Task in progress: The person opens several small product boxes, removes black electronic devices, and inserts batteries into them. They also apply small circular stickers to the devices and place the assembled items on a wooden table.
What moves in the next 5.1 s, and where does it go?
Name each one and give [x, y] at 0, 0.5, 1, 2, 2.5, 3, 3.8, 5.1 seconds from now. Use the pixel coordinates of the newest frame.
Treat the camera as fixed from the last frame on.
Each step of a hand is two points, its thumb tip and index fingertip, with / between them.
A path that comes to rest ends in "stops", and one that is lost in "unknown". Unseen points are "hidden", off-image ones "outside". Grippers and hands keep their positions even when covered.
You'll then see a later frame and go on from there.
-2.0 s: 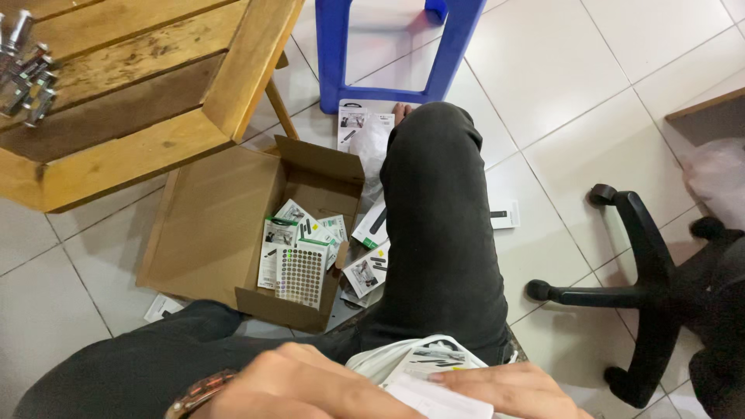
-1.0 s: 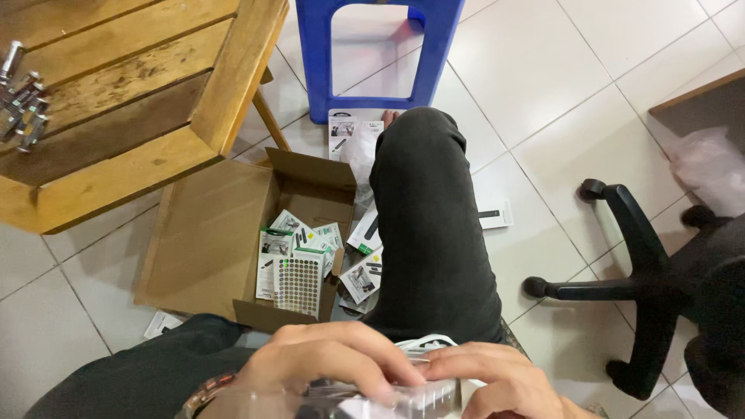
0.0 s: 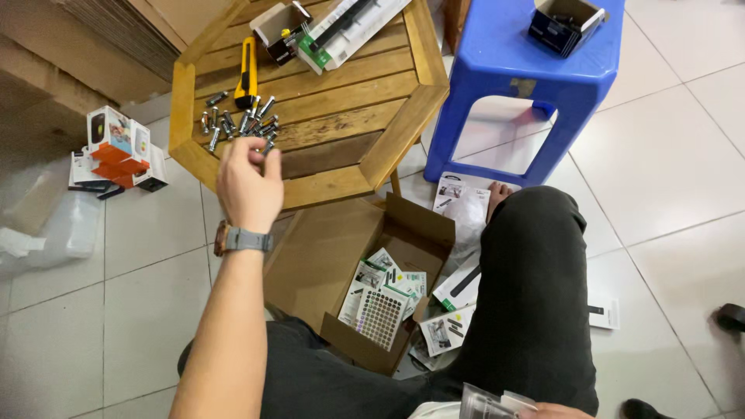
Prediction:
white and green product box with black hang tab: [512, 407] outside outside outside outside outside outside outside
clear plastic tray: [491, 405] outside outside outside outside hidden hidden hidden
left hand: [285, 152]/[274, 148] [336, 214]/[338, 206] outside outside outside outside outside outside
right hand: [535, 416]/[524, 409] outside outside outside outside outside outside outside

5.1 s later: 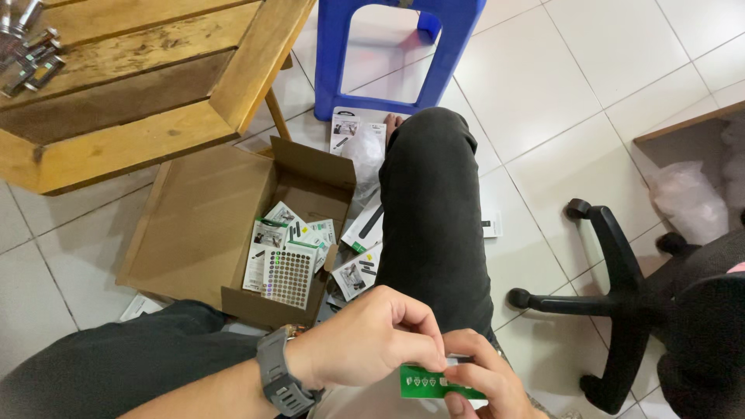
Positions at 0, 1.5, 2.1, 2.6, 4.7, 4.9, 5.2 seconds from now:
left hand: [436, 359]/[435, 367] [437, 364]/[445, 361] [436, 410]/[426, 363] [436, 397]/[407, 353] unknown
right hand: [447, 390]/[451, 368] [457, 405]/[492, 350] [452, 403]/[495, 328] [459, 395]/[498, 321] outside outside [300, 98]/[291, 66]

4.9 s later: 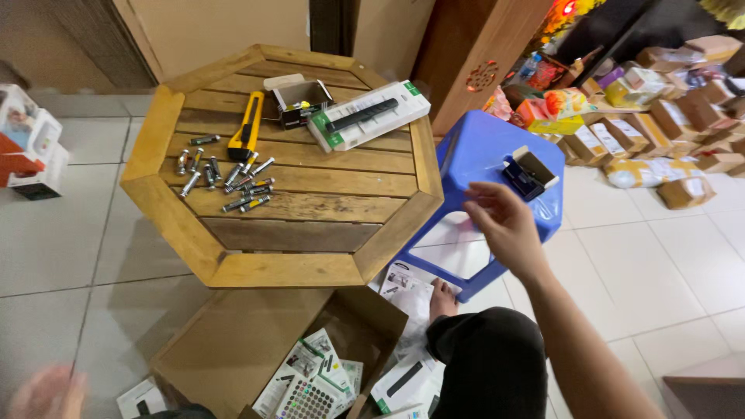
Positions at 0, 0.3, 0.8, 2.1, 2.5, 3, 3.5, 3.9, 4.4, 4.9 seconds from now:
white and green product box with black hang tab: hidden hidden hidden outside outside outside outside [29, 364] [62, 366] [57, 395]
white and green package with black laser pointer on top: [367, 115] [367, 115] [380, 113] hidden [413, 335] [410, 342] [403, 348] [336, 361] [335, 370] [336, 371]
right hand: [470, 209]/[472, 187] [399, 259]/[398, 233] [436, 238]/[438, 216] unknown

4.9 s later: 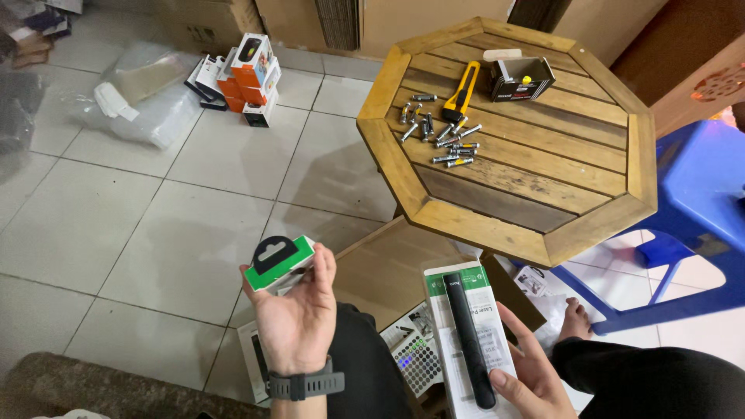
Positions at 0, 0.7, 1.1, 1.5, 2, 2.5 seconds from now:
white and green product box with black hang tab: [282, 267] [200, 321] [229, 308] [252, 257] [261, 263] [196, 221]
left hand: [238, 262]/[295, 246] [354, 316]/[297, 249] [361, 326]/[306, 254] [184, 264]/[289, 225] [214, 261]/[306, 237] [270, 272]/[211, 250]

